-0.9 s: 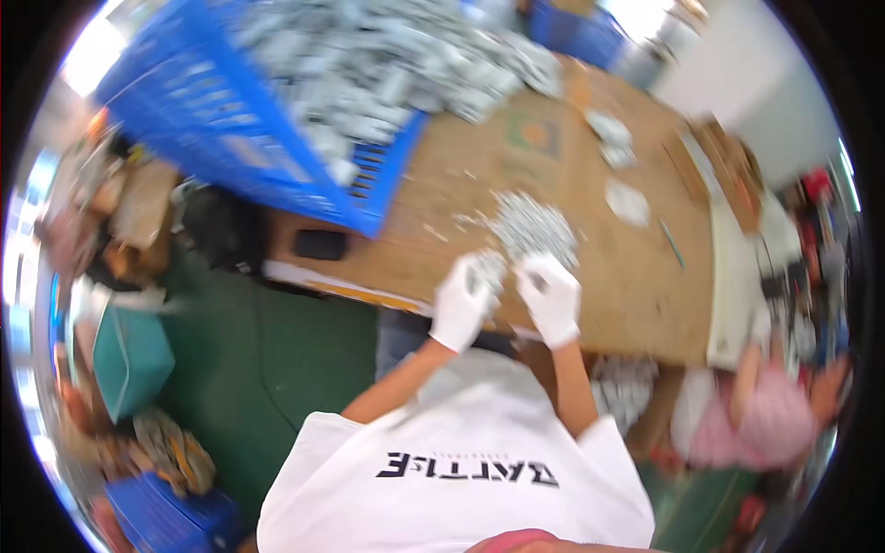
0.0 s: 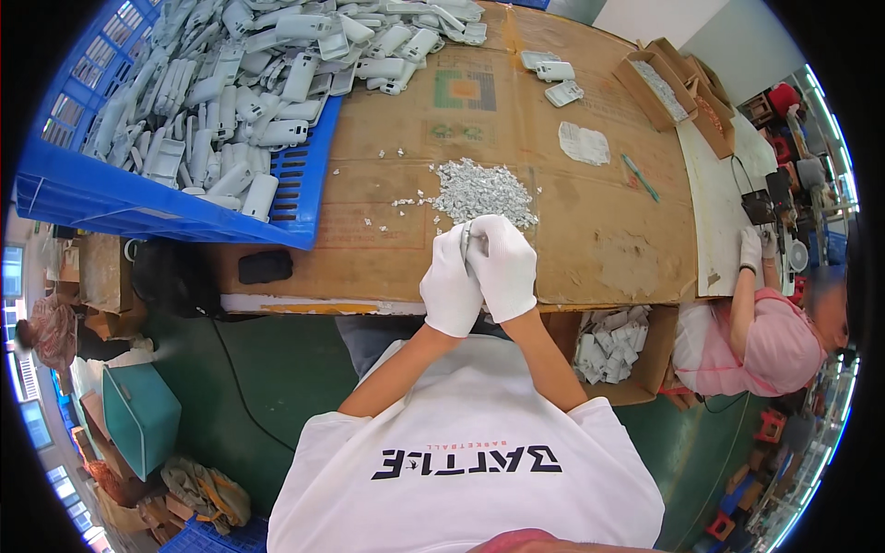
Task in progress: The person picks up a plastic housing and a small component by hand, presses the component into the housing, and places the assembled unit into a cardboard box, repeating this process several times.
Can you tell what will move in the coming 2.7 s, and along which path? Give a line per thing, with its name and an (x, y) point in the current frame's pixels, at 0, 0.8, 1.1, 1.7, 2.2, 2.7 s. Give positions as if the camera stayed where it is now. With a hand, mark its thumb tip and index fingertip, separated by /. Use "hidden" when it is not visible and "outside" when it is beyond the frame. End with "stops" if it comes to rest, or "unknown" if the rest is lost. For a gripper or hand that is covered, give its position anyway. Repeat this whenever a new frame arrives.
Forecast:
light grey plastic housing: (467, 246) (461, 246) (462, 254) (468, 249) (462, 246) (498, 232)
left hand: (473, 252)/(462, 225) (461, 251)/(454, 228) (458, 247)/(454, 239) (466, 257)/(460, 238) (459, 252)/(457, 230) (498, 248)/(500, 217)
right hand: (474, 238)/(479, 232) (469, 238)/(466, 232) (470, 247)/(462, 229) (473, 245)/(463, 231) (461, 243)/(451, 229) (501, 231)/(491, 216)

